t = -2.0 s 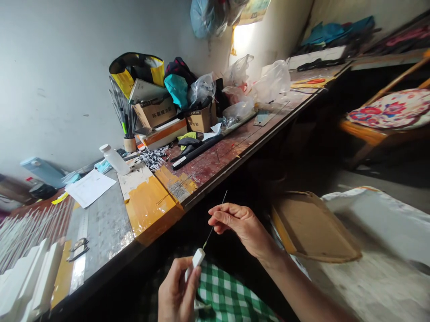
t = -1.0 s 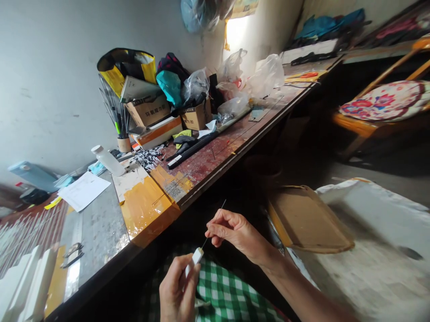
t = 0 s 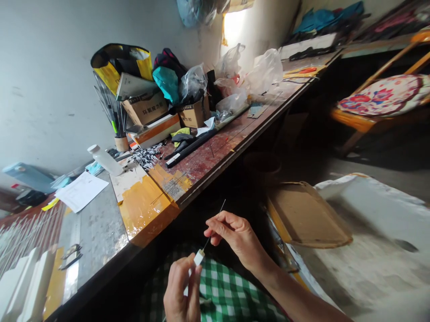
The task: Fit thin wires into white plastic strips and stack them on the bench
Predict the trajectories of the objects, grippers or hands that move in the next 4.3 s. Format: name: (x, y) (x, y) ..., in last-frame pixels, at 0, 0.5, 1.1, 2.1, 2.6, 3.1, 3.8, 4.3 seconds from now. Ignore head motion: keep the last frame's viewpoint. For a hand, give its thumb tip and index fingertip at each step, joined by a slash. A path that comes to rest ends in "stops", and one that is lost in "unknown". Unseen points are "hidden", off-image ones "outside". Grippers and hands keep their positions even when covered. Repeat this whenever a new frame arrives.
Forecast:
white plastic strip: (193, 271) (191, 270) (168, 277) (166, 278) (156, 277) (148, 289) (142, 288) (134, 278)
thin dark wire: (214, 225) (210, 228) (170, 233) (168, 238) (156, 234) (147, 237) (149, 246) (144, 237)
left hand: (200, 269)/(198, 261) (199, 268)/(197, 257) (165, 261)/(174, 256) (167, 266)/(171, 263) (152, 263)/(161, 259) (142, 269)/(157, 262) (143, 277)/(147, 279) (139, 272)/(136, 271)
right hand: (209, 220)/(208, 227) (203, 226)/(204, 235) (181, 189)/(179, 190) (162, 229)/(167, 233) (170, 187)/(167, 188) (168, 197)/(160, 202) (174, 260)/(162, 272) (178, 222)/(171, 226)

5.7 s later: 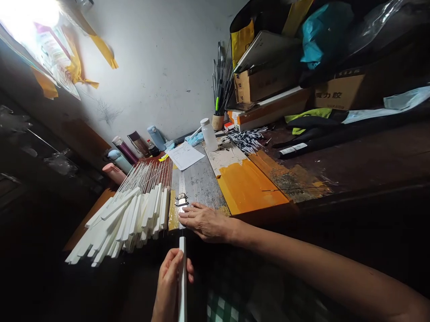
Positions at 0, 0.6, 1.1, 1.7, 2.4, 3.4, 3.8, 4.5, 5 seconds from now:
white plastic strip: (182, 280) (183, 270) (186, 265) (226, 304) outside (217, 320) (181, 287) (186, 281) (186, 272)
thin dark wire: (182, 221) (183, 214) (187, 219) (235, 258) (282, 291) (216, 247) (182, 227) (184, 224) (184, 218)
left hand: (183, 248)/(186, 259) (184, 239)/(186, 249) (188, 247)/(188, 246) (230, 302)/(231, 295) outside (218, 293)/(221, 299) (182, 258)/(185, 272) (185, 251)/(188, 261) (186, 243)/(188, 252)
right hand: (190, 228)/(179, 226) (191, 227)/(179, 222) (200, 218)/(190, 211) (257, 271)/(245, 262) (289, 270)/(279, 270) (256, 252)/(244, 244) (201, 230)/(191, 228) (191, 223)/(181, 223) (193, 224)/(182, 222)

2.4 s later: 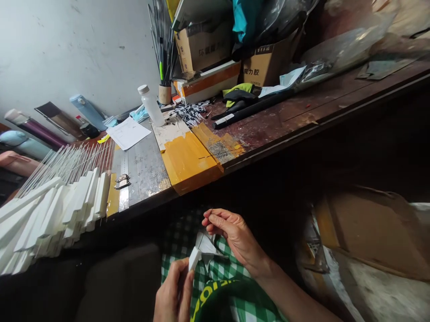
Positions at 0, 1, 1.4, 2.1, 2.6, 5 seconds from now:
white plastic strip: (191, 267) (153, 274) (116, 264) (124, 255) (123, 248) (195, 292)
thin dark wire: (205, 231) (156, 215) (117, 207) (122, 204) (122, 198) hidden
left hand: (195, 271)/(196, 267) (154, 253)/(160, 256) (116, 237)/(122, 249) (122, 229)/(129, 237) (123, 221)/(128, 229) unknown
right hand: (208, 214)/(204, 216) (185, 209)/(176, 205) (137, 205)/(125, 206) (130, 201)/(119, 204) (132, 201)/(119, 202) (210, 260)/(211, 260)

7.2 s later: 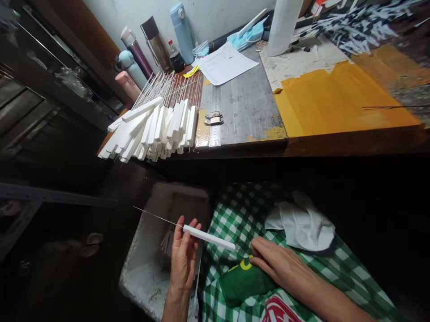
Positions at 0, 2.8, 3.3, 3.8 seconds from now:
white plastic strip with pale wire: (142, 109) (143, 124) (244, 208) (300, 200)
right hand: (253, 255)/(256, 260) (147, 130)/(129, 130) (312, 259)/(280, 229) (420, 265)/(403, 281)

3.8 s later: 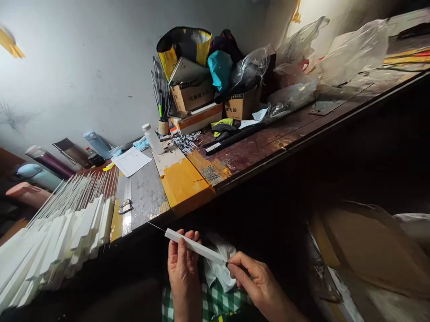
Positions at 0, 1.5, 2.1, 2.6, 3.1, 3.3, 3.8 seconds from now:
white plastic strip with pale wire: (196, 247) (226, 211) (228, 216) (224, 214) (228, 218) (231, 220) (227, 214)
left hand: (180, 237)/(180, 232) (215, 194)/(217, 197) (214, 197)/(220, 198) (211, 198)/(215, 196) (215, 201)/(221, 200) (220, 201)/(224, 205) (216, 196)/(219, 199)
right hand: (230, 264)/(233, 279) (252, 225)/(253, 235) (256, 231)/(261, 248) (250, 229)/(253, 246) (255, 236)/(264, 258) unknown

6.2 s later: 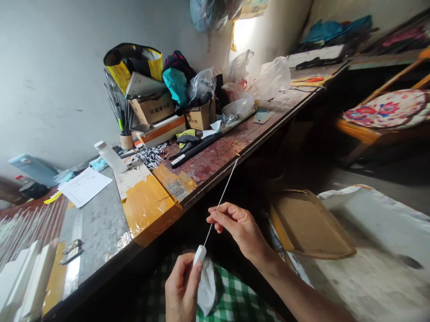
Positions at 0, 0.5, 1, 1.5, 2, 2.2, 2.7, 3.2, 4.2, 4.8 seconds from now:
white plastic strip with pale wire: (196, 266) (187, 259) (191, 233) (189, 231) (189, 229) (190, 230) (186, 240) (170, 251) (194, 262) (188, 263)
left hand: (203, 263)/(201, 262) (177, 245)/(178, 242) (174, 220)/(179, 217) (174, 214)/(179, 216) (173, 215)/(179, 214) (174, 215)/(179, 215) (168, 219)/(175, 219) (160, 228)/(174, 222) (201, 261)/(201, 252) unknown
right hand: (211, 211)/(210, 215) (206, 258)/(207, 270) (223, 253)/(222, 261) (224, 250)/(220, 255) stops

